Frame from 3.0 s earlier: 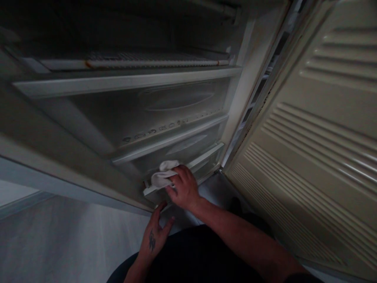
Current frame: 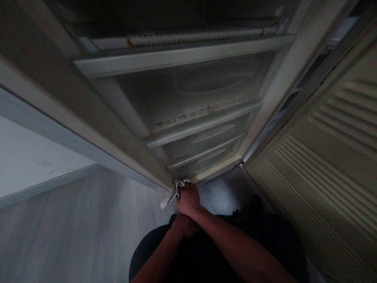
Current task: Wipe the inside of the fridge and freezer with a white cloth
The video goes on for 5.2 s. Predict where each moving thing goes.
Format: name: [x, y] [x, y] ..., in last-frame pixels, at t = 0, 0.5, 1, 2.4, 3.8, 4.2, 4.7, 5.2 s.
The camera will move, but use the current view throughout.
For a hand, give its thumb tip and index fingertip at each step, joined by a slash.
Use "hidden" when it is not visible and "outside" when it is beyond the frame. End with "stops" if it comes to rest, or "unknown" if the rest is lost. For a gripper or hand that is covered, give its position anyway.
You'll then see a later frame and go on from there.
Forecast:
white cloth: [175, 191] [155, 170] outside [186, 114] hidden hidden [352, 98] hidden
cream ribbed freezer door: [324, 173] [324, 173] [324, 173] [324, 173] outside outside outside outside
right hand: [178, 197]/[178, 191] [152, 185]/[159, 173] [20, 107]/[44, 58] [179, 131]/[190, 113] unknown

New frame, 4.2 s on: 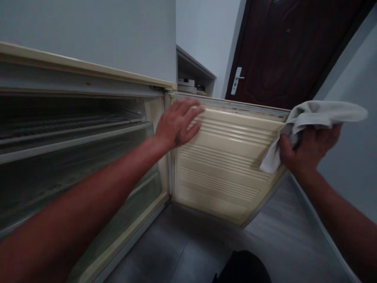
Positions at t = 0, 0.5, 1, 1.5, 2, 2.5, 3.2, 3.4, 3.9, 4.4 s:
white cloth: [309, 124] [181, 149] [271, 123] [185, 130] [176, 170] [194, 103] [175, 166] [199, 159] [211, 171] [267, 109]
cream ribbed freezer door: [223, 156] [230, 153] [219, 143] [226, 144] [226, 144] [226, 144] [228, 141] [227, 141] [226, 141] [221, 147]
right hand: [274, 134]/[302, 121] [178, 137]/[176, 127] [248, 139]/[264, 123] [191, 139]/[185, 127] [187, 170]/[179, 165] [191, 117]/[195, 99] [187, 166]/[181, 162] [209, 160]/[201, 154] [219, 173]/[213, 167] [238, 130]/[258, 114]

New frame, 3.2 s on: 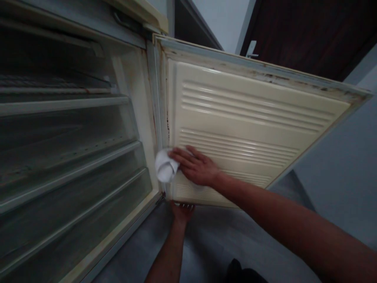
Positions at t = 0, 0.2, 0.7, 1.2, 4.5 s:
white cloth: [167, 165] [201, 157] [216, 171] [321, 84] [197, 220]
cream ribbed freezer door: [239, 134] [237, 134] [236, 133] [228, 140] [235, 144]
left hand: [173, 200]/[184, 199] [178, 199]/[184, 199] [179, 200]/[184, 200] [173, 203]/[181, 203] [170, 209]/[181, 206]
right hand: [185, 166]/[176, 159] [215, 159]/[205, 151] [226, 175]/[219, 167] [263, 118]/[298, 94] [206, 220]/[192, 215]

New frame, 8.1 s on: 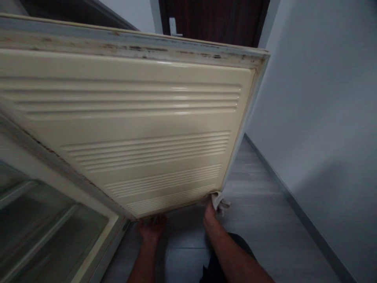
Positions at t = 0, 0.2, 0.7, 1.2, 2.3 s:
white cloth: hidden [212, 206] [166, 195] [33, 166] [90, 149]
cream ribbed freezer door: [156, 138] [157, 138] hidden hidden [202, 143]

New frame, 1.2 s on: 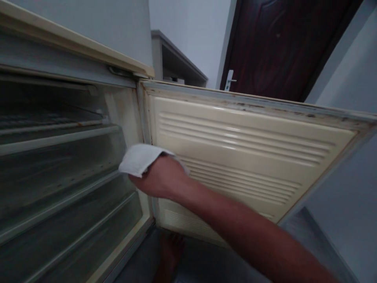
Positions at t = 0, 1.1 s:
white cloth: [144, 159] [181, 159]
right hand: [130, 171]/[126, 166] [198, 163]/[189, 146]

